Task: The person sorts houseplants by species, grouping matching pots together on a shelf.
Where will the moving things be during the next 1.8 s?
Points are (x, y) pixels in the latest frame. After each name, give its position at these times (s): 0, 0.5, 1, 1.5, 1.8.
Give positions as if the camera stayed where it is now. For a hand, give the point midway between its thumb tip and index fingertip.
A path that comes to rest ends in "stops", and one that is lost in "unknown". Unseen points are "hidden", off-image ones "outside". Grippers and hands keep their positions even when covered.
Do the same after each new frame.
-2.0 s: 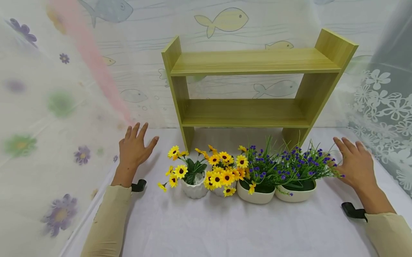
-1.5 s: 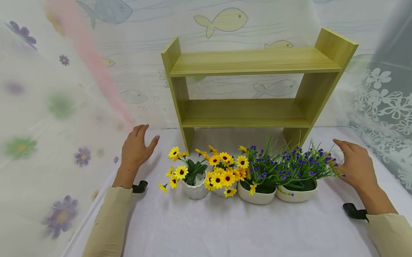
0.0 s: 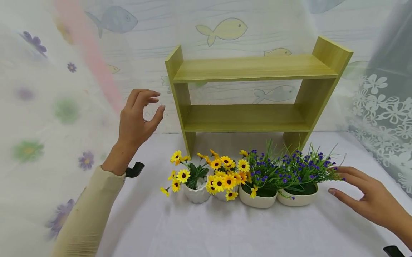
purple flowers in oval cream pot: (299, 185) (299, 185) (299, 185) (309, 180) (318, 169)
left hand: (158, 100) (171, 86) (176, 85) stops
right hand: (328, 187) (316, 198) (313, 198) (324, 193) (333, 184)

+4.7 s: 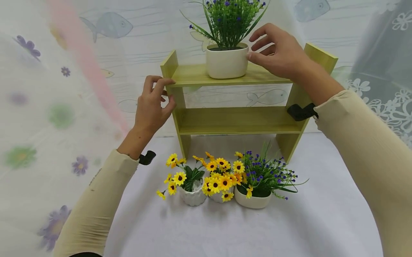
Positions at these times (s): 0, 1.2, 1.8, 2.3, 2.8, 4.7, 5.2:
purple flowers in oval cream pot: (256, 186) (256, 186) (256, 186) (256, 186) (256, 187) hidden (302, 51)
right hand: (247, 48) (293, 134) (279, 177) (267, 187) (266, 188) unknown

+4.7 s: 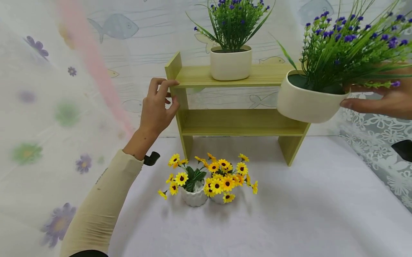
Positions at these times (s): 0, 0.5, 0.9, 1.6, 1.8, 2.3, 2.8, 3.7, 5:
purple flowers in oval cream pot: hidden (305, 54) (287, 49) (280, 46) stops

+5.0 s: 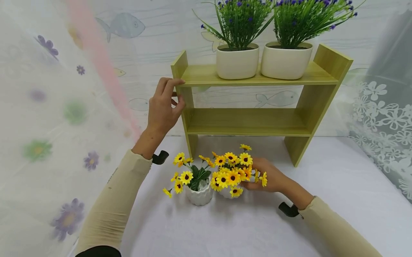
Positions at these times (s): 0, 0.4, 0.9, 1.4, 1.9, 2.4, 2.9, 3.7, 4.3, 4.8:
dense yellow flowers in white ribbed pot: (231, 175) (234, 156) (235, 124) (232, 109) stops
sparse yellow flowers in white ribbed pot: (198, 183) (198, 183) (198, 183) (198, 183) (198, 183) (198, 183) (198, 183) (198, 183) (199, 183) (209, 178)
right hand: (236, 178) (240, 159) (243, 127) (238, 114) (236, 113) (243, 119) (229, 162) (204, 191) (204, 191) (216, 187)

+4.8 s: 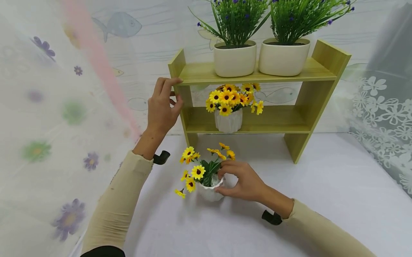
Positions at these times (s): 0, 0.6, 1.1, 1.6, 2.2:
sparse yellow flowers in white ribbed pot: (209, 177) (236, 158) (267, 135) (275, 118) hidden
right hand: (215, 186) (243, 167) (272, 147) (284, 126) unknown

